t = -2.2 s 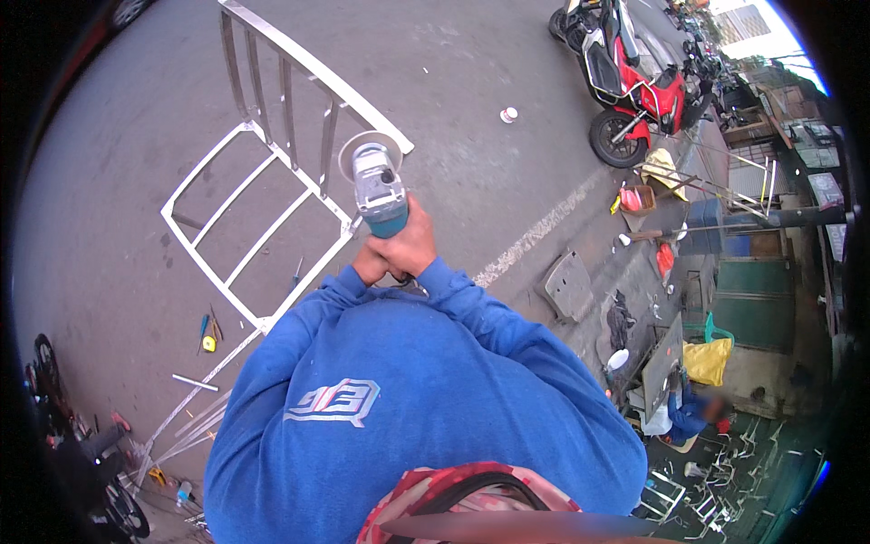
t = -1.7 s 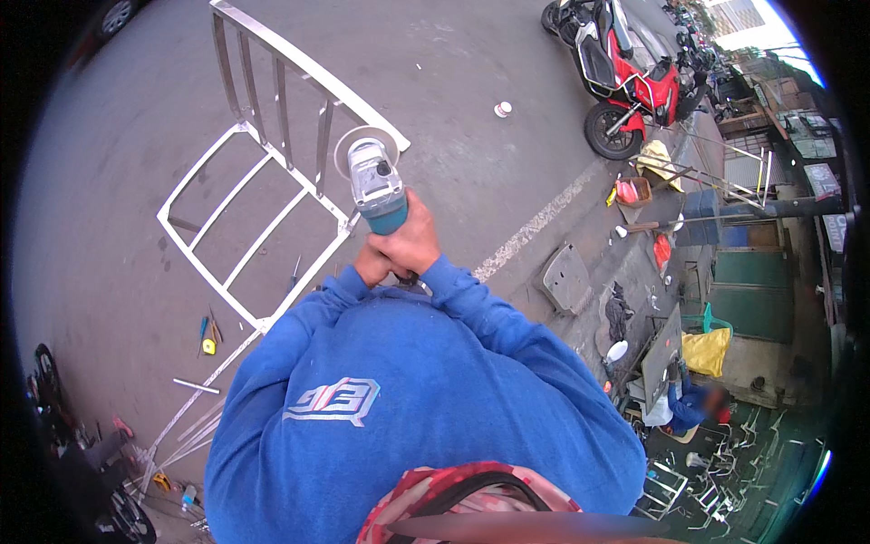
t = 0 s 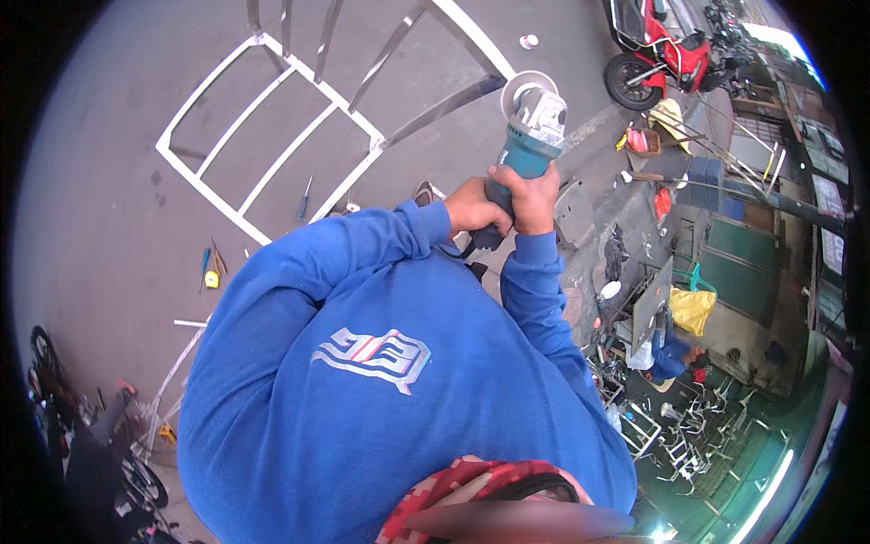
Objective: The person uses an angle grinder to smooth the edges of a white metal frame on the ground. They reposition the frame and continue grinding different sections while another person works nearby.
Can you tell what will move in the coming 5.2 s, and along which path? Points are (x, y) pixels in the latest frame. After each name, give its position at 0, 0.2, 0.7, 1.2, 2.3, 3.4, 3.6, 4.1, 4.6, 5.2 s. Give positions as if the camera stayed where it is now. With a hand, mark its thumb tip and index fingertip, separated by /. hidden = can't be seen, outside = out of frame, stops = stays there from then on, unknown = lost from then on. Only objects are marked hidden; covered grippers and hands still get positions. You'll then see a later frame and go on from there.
teal angle grinder: (527, 152) (511, 170) (419, 194) (390, 182) (386, 179) (378, 177) (373, 178) (376, 173) (371, 167) (376, 180)
left hand: (498, 231)/(504, 215) (485, 242)/(491, 221) (443, 229)/(438, 222) (419, 215)/(408, 208) (406, 216)/(405, 211) (402, 216)/(400, 214) (398, 215)/(396, 213) (397, 213)/(396, 211) (389, 208)/(388, 204) (397, 219)/(394, 214)
right hand: (491, 177)/(513, 155) (482, 191)/(496, 174) (412, 213)/(415, 199) (385, 199)/(390, 184) (377, 193)/(381, 185) (374, 196)/(376, 190) (367, 194)/(371, 191) (370, 189)/(373, 182) (362, 183)/(369, 176) (368, 198)/(374, 185)

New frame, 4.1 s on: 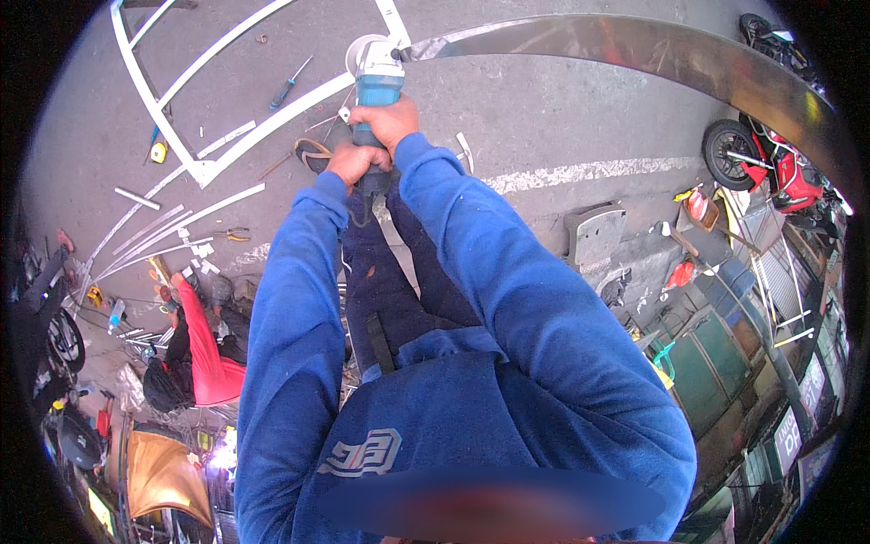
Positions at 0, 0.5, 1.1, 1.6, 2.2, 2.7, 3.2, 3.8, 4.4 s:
teal angle grinder: (378, 91) (374, 79) (372, 103) (374, 86) (369, 83) (374, 86) (366, 76) (366, 58) (365, 70)
left hand: (382, 165)/(383, 158) (371, 153)/(374, 145) (375, 177)/(376, 164) (371, 161)/(373, 150) (370, 154)/(372, 148) (364, 158)/(365, 148) (332, 148)/(333, 140) (305, 111)/(306, 110) (311, 130)/(311, 125)
right hand: (354, 114)/(367, 103) (347, 99)/(366, 91) (344, 127)/(367, 108) (344, 104)/(365, 93) (343, 103)/(362, 91) (347, 103)/(363, 91) (334, 87)/(350, 82) (334, 53)/(354, 56) (332, 74)/(351, 71)

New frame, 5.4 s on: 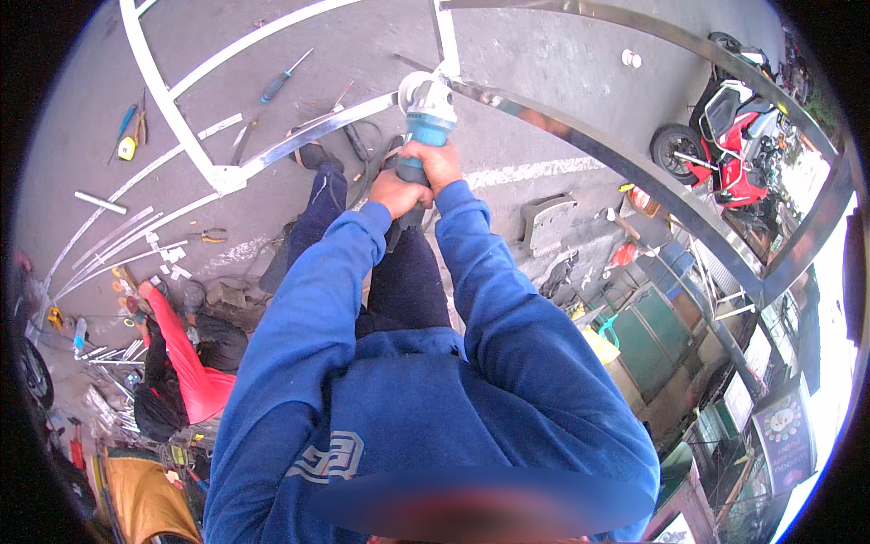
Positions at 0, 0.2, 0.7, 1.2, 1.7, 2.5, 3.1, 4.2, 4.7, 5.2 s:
teal angle grinder: (428, 131) (433, 127) (439, 128) (438, 133) (518, 122) (486, 49) (485, 43) stops
left hand: (426, 201)/(415, 192) (431, 193)/(421, 183) (449, 194)/(432, 183) (456, 189)/(446, 180) (518, 206)/(495, 185) (462, 226)/(449, 222) (542, 233)/(537, 224) (514, 407)/(618, 404) (507, 399)/(613, 402) (518, 405)/(624, 386)
right hand: (405, 149)/(411, 141) (413, 144)/(417, 136) (421, 147)/(426, 137) (423, 151)/(426, 138) (505, 126)/(512, 115) (507, 65)/(488, 37) (511, 55)/(480, 28) (512, 51)/(480, 24) (510, 52)/(480, 26) (510, 53)/(487, 30)

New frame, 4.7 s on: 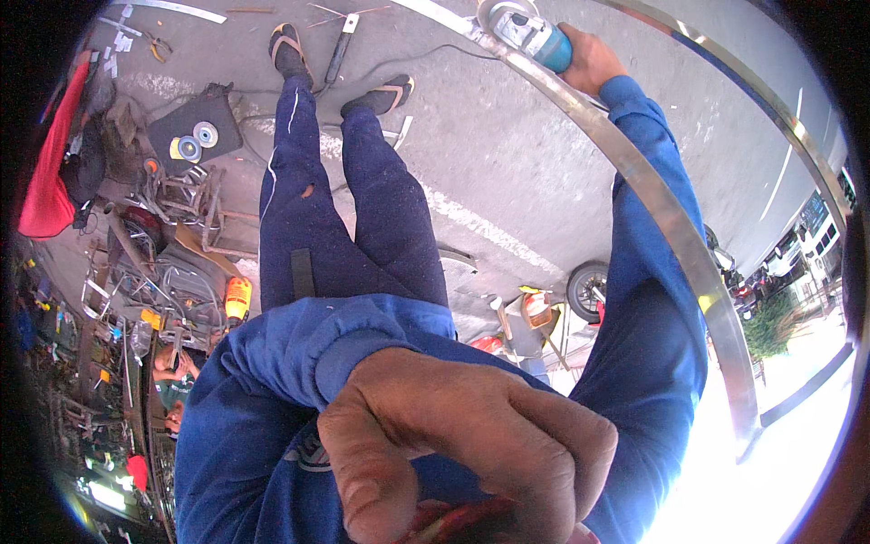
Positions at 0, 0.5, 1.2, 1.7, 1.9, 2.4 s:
teal angle grinder: (552, 49) (550, 47) (501, 135) (426, 88) (426, 62) (402, 46)
left hand: (270, 480)/outside (296, 502)/outside (366, 224)/(372, 201) (410, 177)/(386, 128) (380, 136)/(363, 87) (343, 104)/(349, 57)
right hand: (558, 72)/(553, 33) (557, 71)/(556, 39) (479, 145)/(498, 129) (389, 100)/(417, 86) (388, 61)/(416, 57) (371, 34)/(401, 47)

